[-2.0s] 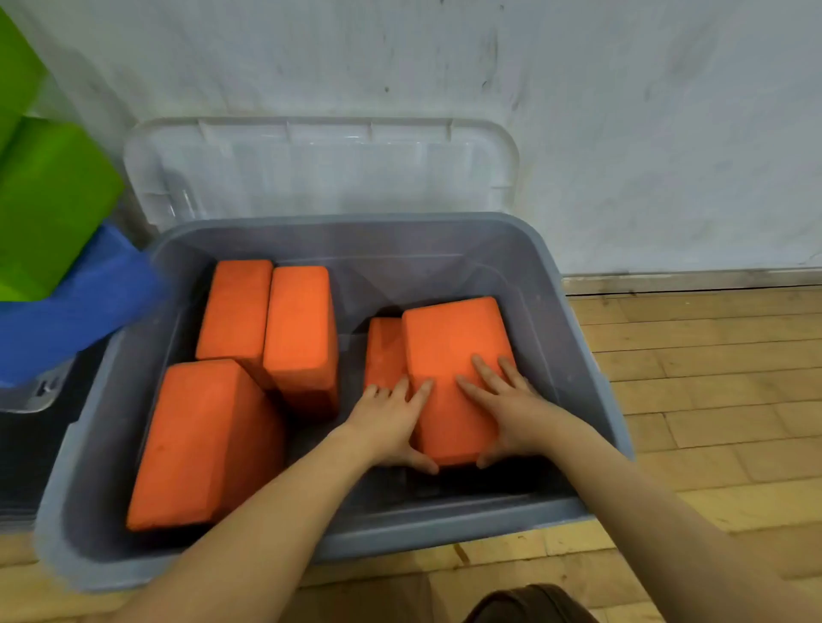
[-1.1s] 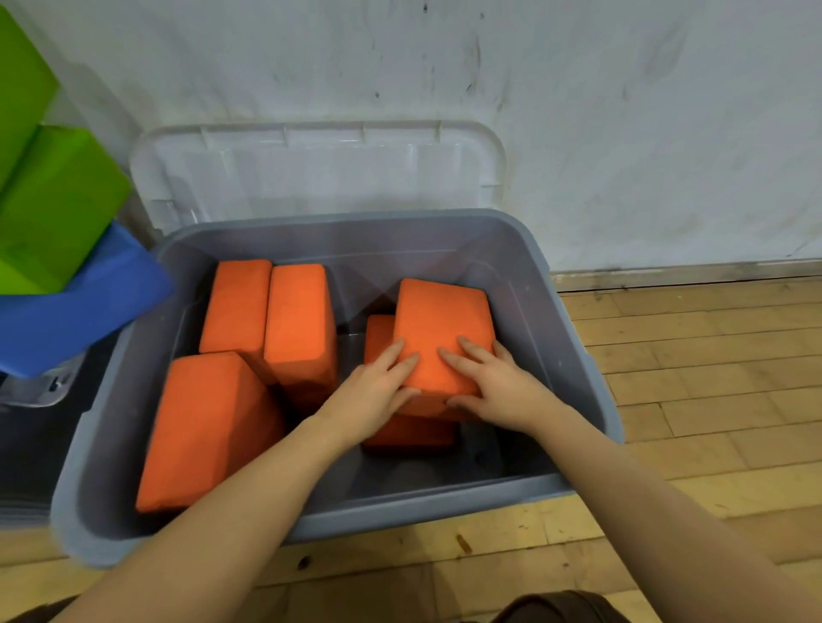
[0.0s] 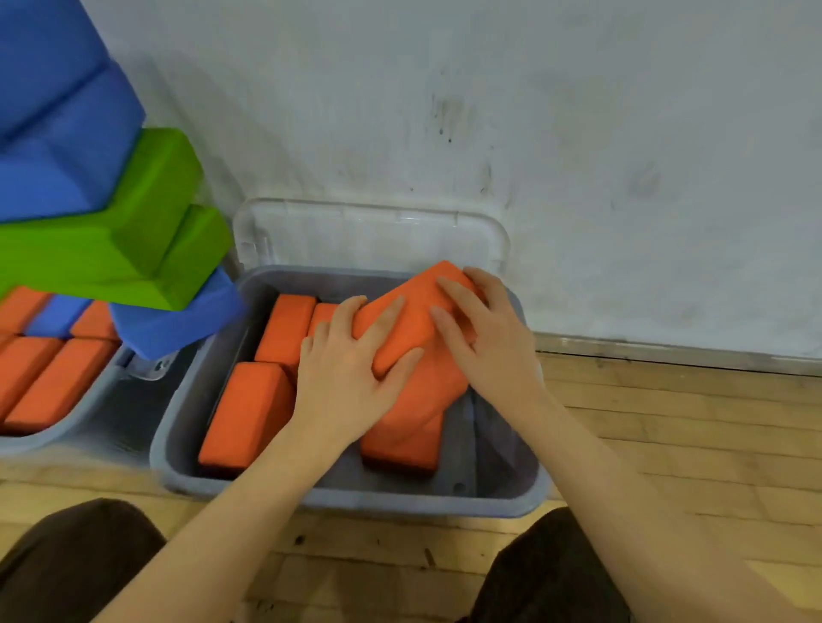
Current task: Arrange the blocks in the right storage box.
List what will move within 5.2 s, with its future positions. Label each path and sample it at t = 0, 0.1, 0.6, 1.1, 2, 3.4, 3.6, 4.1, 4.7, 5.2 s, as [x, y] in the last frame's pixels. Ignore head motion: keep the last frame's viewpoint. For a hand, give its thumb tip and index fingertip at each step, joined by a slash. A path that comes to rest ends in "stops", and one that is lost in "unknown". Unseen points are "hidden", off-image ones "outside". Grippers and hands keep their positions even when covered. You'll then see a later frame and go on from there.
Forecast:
orange foam block: [417, 344] [414, 344] [308, 381] [283, 373] [293, 399] [306, 415] [306, 416] [309, 416] [303, 421] [303, 421]
orange foam block: [405, 439] [405, 439] [405, 439] [405, 439] [405, 439] [405, 439] [405, 439] [408, 402] [398, 390] [406, 375]
left hand: [415, 352]/[399, 301] [408, 372]/[394, 303] [314, 388]/[292, 338] [314, 389]/[287, 346] [304, 416]/[285, 373] [329, 388]/[316, 360] [330, 388]/[319, 356] [333, 386]/[324, 354] [352, 379]/[348, 361] [383, 363]/[380, 349]
right hand: [435, 309]/[440, 277] [424, 307]/[425, 272] [305, 322]/[298, 296] [307, 330]/[301, 307] [307, 375]/[297, 344] [330, 346]/[323, 332] [342, 352]/[340, 328] [375, 463]/[376, 397] [385, 380]/[390, 355] [396, 410]/[400, 349]

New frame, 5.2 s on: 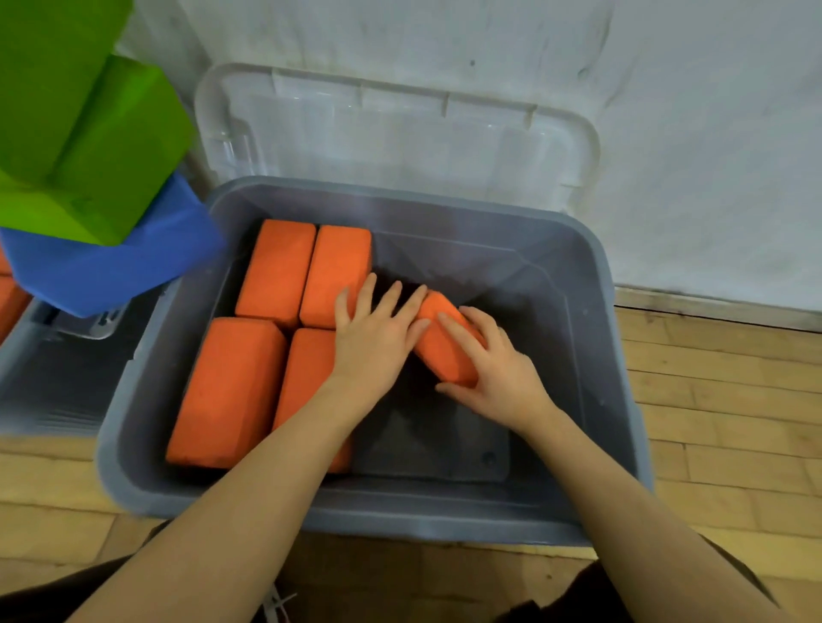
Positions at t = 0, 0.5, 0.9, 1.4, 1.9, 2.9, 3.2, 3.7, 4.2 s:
orange foam block: [447, 340] [406, 301] [396, 302] [396, 288] [398, 302] [397, 292] stops
left hand: [419, 323]/[410, 303] [340, 289]/[329, 262] [336, 296]/[323, 254] [341, 300]/[339, 265] [329, 313]/[322, 294] [287, 340]/[271, 292] [288, 348]/[276, 304] [282, 340]/[271, 293] [278, 320]/[273, 273]
right hand: [436, 386]/[445, 308] [384, 292]/[410, 256] [367, 313]/[408, 263] [370, 295]/[408, 249] [372, 310]/[407, 265] [317, 336]/[322, 299] [323, 335]/[324, 298] [323, 333]/[325, 296] [338, 303]/[340, 257]

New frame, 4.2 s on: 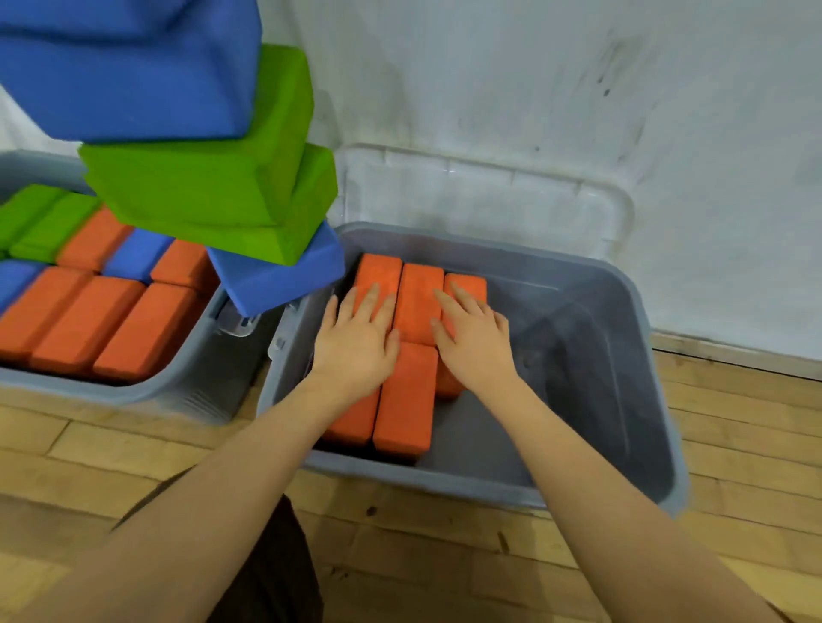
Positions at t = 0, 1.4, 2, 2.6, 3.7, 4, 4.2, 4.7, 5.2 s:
blue foam block: [116, 15] outside outside outside [550, 282] [507, 361] [493, 374] [501, 386] [497, 384]
blue foam block: [144, 83] [144, 83] [125, 19] outside [664, 371] [622, 403] [596, 409] [583, 412] [594, 410]
left hand: [394, 326]/[384, 293] outside outside outside [628, 251]/[587, 226] [560, 332]/[538, 280] [535, 377]/[533, 309] [540, 405]/[525, 343] [540, 412]/[513, 370]
right hand: [435, 317]/[436, 283] outside [67, 122]/outside outside [686, 322]/[704, 286] [625, 357]/[640, 327] [597, 376]/[619, 345] [577, 389]/[597, 366] [597, 379]/[618, 357]

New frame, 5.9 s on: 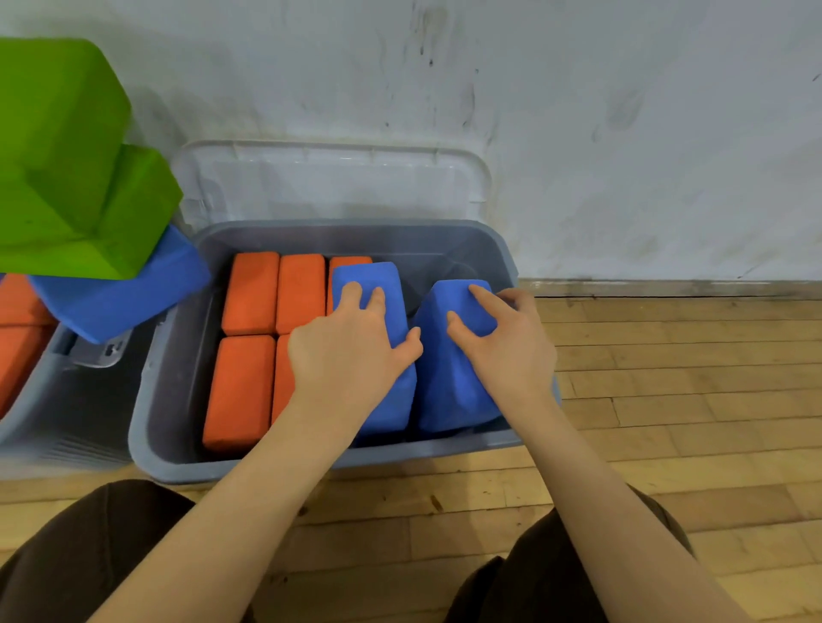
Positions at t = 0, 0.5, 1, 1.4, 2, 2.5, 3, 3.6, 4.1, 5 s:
blue foam block: [374, 340] [359, 357] [349, 356] [348, 363] [362, 370] [358, 392] [369, 387] [366, 395] stops
blue foam block: [456, 353] [421, 373] [407, 374] [407, 374] [429, 376] [413, 372] [412, 371] [402, 376] stops
left hand: [411, 325]/[369, 285] [394, 349]/[362, 289] [388, 352]/[357, 295] [352, 345]/[350, 318] [388, 336]/[359, 293] [367, 360]/[352, 335] [380, 351]/[369, 327] [346, 365]/[330, 322] [347, 351]/[326, 312] [222, 236]/[204, 184]
right hand: [454, 310]/[475, 283] [409, 347]/[432, 323] [399, 320]/[403, 290] [378, 340]/[375, 306] [420, 350]/[435, 316] [405, 357]/[411, 321] [390, 366]/[412, 321] [385, 367]/[403, 322] [379, 337]/[392, 308] [279, 234]/[277, 191]

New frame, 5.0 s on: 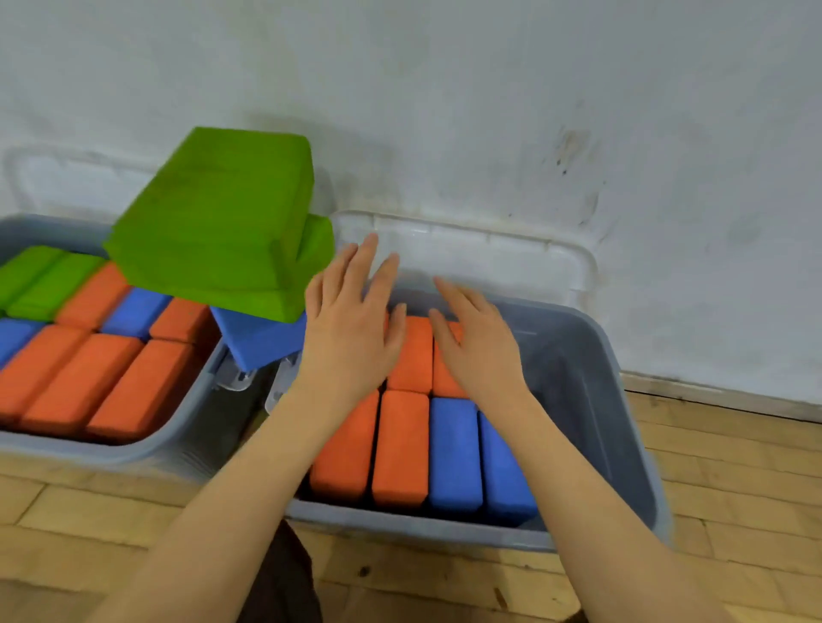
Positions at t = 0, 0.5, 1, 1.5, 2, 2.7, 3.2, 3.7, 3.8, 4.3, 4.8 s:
green foam block: [216, 212] [262, 223] [246, 211] [147, 241] [133, 245] [426, 197] [416, 343] [421, 369] [423, 368] [447, 338] [510, 306]
green foam block: [285, 280] [285, 280] [255, 297] [245, 257] [275, 246] [573, 243] [544, 369] [511, 384] [512, 382] [544, 365] [604, 328]
left hand: [396, 307]/[387, 262] [222, 260]/[185, 196] [175, 260]/[104, 150] [52, 267]/outside [50, 260]/outside [507, 188]/[463, 133] [499, 337]/[461, 300] [483, 374]/[462, 289] [485, 386]/[477, 296] [510, 346]/[496, 297] [575, 319]/[542, 291]
right hand: [433, 308]/[436, 271] [248, 265]/[248, 196] [194, 230]/[201, 182] [182, 246]/[213, 198] [254, 288]/[249, 247] [605, 275]/[595, 240] [571, 409]/[558, 376] [514, 395]/[529, 326] [519, 389]/[535, 320] [540, 371]/[576, 312] [593, 351]/[613, 317]

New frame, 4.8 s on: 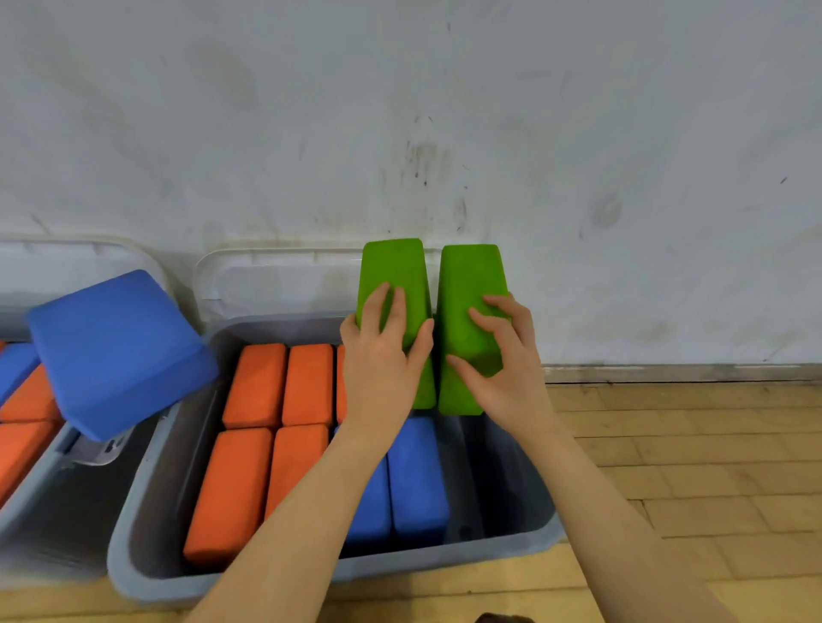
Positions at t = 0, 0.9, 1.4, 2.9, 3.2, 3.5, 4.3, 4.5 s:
green foam block: [396, 321] [400, 368] [397, 376] stops
green foam block: [471, 328] [447, 369] [442, 380] [441, 388] stops
blue foam block: [119, 352] [119, 352] [119, 352] [119, 352] [119, 352] [119, 352] [221, 314] [358, 331]
left hand: [427, 323]/[400, 301] [411, 394]/[407, 367] [406, 405]/[408, 376] [417, 401]/[412, 369] [327, 387]/[326, 358] [149, 395]/[137, 361] [204, 364]/[198, 317] [347, 395]/[323, 306]
right hand: [450, 352]/[468, 315] [432, 384]/[441, 351] [424, 392]/[438, 359] [435, 382]/[441, 362] [364, 366]/[365, 339] [195, 377]/[204, 338] [244, 344]/[262, 288] [375, 338]/[407, 279]

